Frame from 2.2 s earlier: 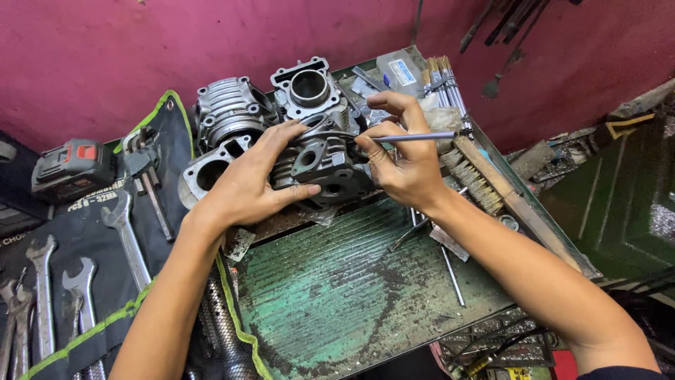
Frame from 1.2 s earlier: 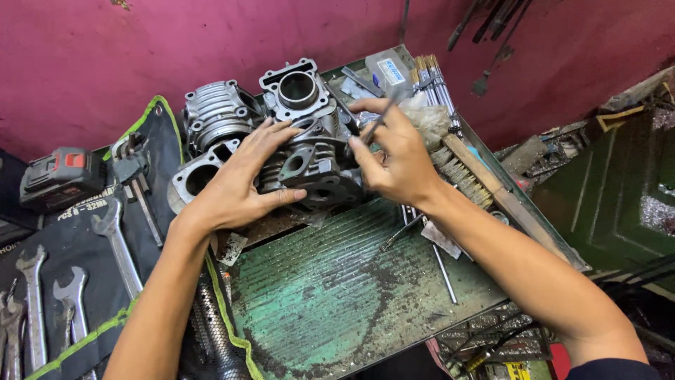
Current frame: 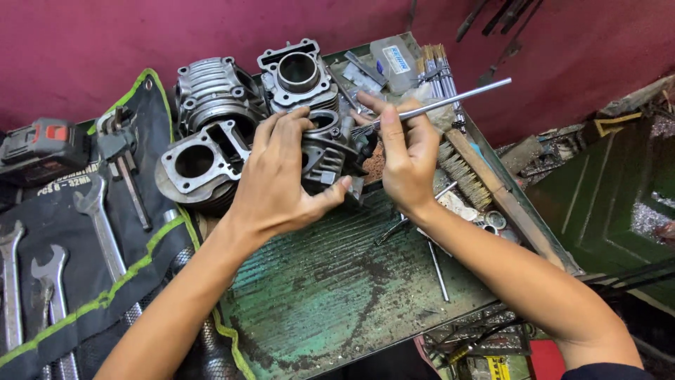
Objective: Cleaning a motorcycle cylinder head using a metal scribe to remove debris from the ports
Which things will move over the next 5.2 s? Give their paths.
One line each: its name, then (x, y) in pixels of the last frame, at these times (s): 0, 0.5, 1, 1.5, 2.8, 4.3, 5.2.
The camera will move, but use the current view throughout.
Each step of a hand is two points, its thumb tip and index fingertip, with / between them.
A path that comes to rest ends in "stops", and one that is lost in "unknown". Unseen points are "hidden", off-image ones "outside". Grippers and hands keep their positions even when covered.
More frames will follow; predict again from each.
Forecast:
finned metal cylinder head: (322, 156) (321, 168) (325, 176) (319, 176) (325, 165) stops
thin silver-handled brush tool: (432, 107) (425, 132) (413, 113) (374, 143) (426, 81) (413, 150) (403, 124)
left hand: (349, 182)/(310, 127) (334, 201)/(306, 142) (318, 181)/(313, 128) (301, 147)/(318, 113) (300, 138)/(311, 104) stops
right hand: (389, 110)/(380, 126) (371, 140)/(350, 141) (365, 121)/(347, 134) (323, 163)/(334, 162) (379, 111)/(386, 115) (421, 176)/(413, 143) (403, 105)/(395, 122)

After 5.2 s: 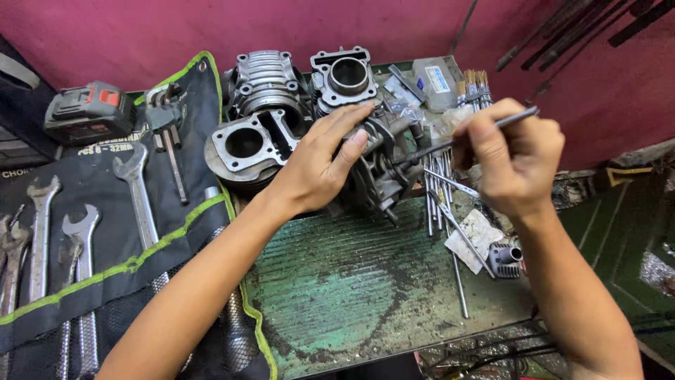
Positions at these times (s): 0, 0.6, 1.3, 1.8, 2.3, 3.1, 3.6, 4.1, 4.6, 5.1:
thin silver-handled brush tool: (469, 135) (445, 168) (454, 186) (453, 194) (436, 190) (447, 191) (450, 177) (444, 182) (486, 159) (467, 179)
right hand: (474, 118)/(460, 133) (418, 160)/(414, 158) (418, 173)/(410, 169) (427, 172)/(421, 169) (409, 182)/(402, 187) (417, 185)/(410, 187) (418, 173)/(415, 183) (410, 177)/(410, 187) (449, 161)/(444, 183) (438, 178)/(429, 176)

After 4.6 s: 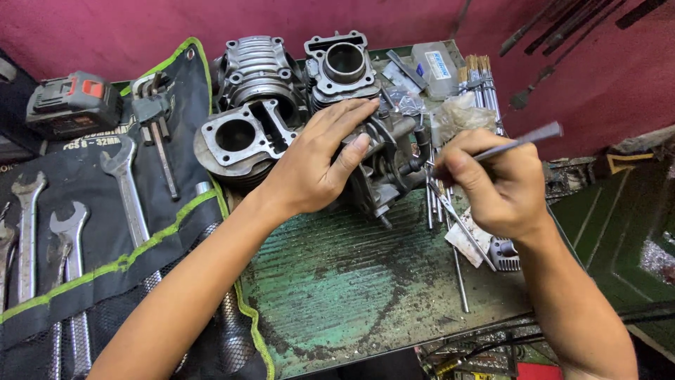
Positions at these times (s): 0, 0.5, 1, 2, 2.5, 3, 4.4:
finned metal cylinder head: (378, 160) (377, 158) (379, 157) (378, 153) (376, 155) (378, 154) (385, 173)
thin silver-handled brush tool: (490, 152) (470, 173) (466, 195) (474, 185) (478, 175) (467, 171) (454, 193)
left hand: (365, 142)/(376, 106) (364, 136)/(375, 101) (362, 133)/(374, 100) (362, 130)/(371, 96) (359, 130)/(368, 98) (364, 132)/(372, 98) (393, 166)/(395, 115)
right hand: (451, 154)/(446, 177) (439, 172)/(430, 170) (436, 199)/(435, 193) (441, 188)/(428, 179) (447, 177)/(437, 174) (435, 171)/(427, 168) (422, 188)/(412, 194)

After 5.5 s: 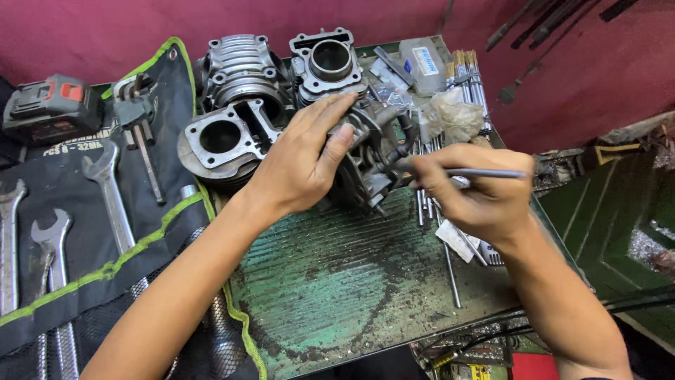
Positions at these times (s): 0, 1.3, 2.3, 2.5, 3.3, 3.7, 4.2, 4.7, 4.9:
finned metal cylinder head: (367, 151) (365, 151) (377, 179) (380, 179) (382, 164) (350, 134) (348, 134) (347, 130) (344, 128)
thin silver-handled brush tool: (459, 172) (452, 184) (501, 170) (524, 169) (542, 192) (469, 200) (434, 221) (444, 223) (410, 216)
left hand: (349, 132)/(354, 95) (377, 205)/(348, 91) (364, 249)/(386, 159) (357, 250)/(379, 156) (374, 239)/(362, 142) (356, 198)/(328, 114) (356, 197)/(326, 112) (360, 202)/(328, 112) (358, 195)/(322, 111)
right hand: (419, 161)/(415, 166) (409, 174)/(404, 164) (455, 152)/(439, 163) (486, 143)/(469, 148) (526, 169)/(505, 162) (443, 185)/(430, 178) (402, 201)/(398, 186) (410, 199)/(404, 187) (387, 206)/(384, 189)

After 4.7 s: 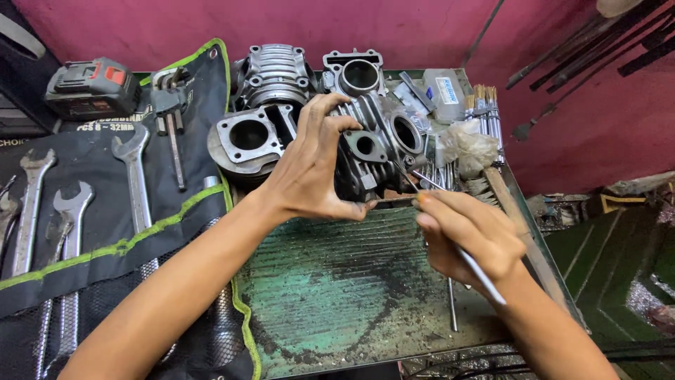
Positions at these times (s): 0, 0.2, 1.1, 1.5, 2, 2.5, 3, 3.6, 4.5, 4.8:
finned metal cylinder head: (372, 145) (369, 143) (372, 142) (373, 144) (384, 153) (381, 151) (373, 142) (377, 142) (382, 150) (377, 141)
thin silver-handled brush tool: (456, 243) (423, 232) (431, 233) (420, 233) (445, 232) (452, 233) (412, 233) (425, 217) (454, 235) (447, 217)
left hand: (375, 214)/(356, 126) (374, 207)/(352, 124) (375, 211)/(354, 125) (375, 208)/(355, 125) (379, 226)/(368, 136) (381, 215)/(364, 132) (375, 202)/(354, 122) (377, 204)/(356, 122) (382, 214)/(365, 129) (380, 203)/(356, 121)
right hand: (426, 216)/(421, 204) (403, 220)/(401, 204) (408, 221)/(407, 208) (399, 220)/(397, 201) (423, 215)/(416, 206) (438, 223)/(429, 211) (396, 223)/(393, 204) (406, 208)/(404, 192) (427, 216)/(424, 215) (421, 204)/(421, 192)

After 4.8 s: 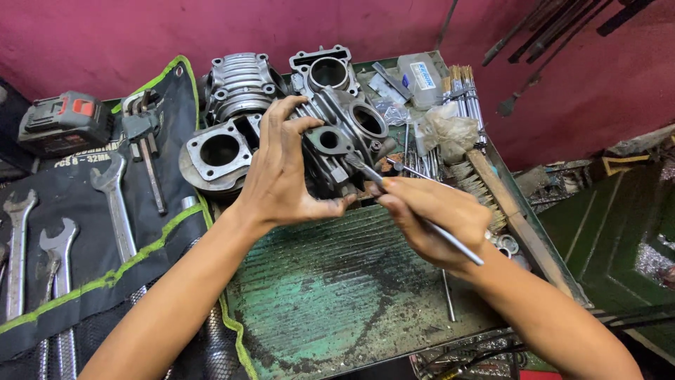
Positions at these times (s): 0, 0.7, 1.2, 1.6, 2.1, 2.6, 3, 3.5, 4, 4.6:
finned metal cylinder head: (341, 140) (345, 142) (340, 141) (339, 140) (361, 159) (340, 143) (335, 142) (338, 140) (343, 146) (351, 148)
thin silver-handled brush tool: (417, 211) (433, 232) (404, 211) (399, 224) (468, 199) (415, 226) (404, 216) (428, 212) (425, 218) (452, 189)
left hand: (353, 203)/(317, 123) (356, 207)/(323, 127) (353, 205)/(318, 123) (353, 205)/(318, 122) (371, 227)/(346, 142) (358, 204)/(317, 124) (356, 200)/(315, 123) (357, 200)/(317, 121) (361, 201)/(336, 120) (352, 173)/(343, 124)
right hand: (390, 201)/(387, 189) (395, 218)/(392, 211) (374, 206)/(375, 182) (370, 211)/(366, 194) (416, 189)/(412, 214) (379, 215)/(384, 218) (382, 207)/(374, 195) (403, 198)/(394, 196) (407, 209)/(398, 193) (433, 172)/(423, 168)

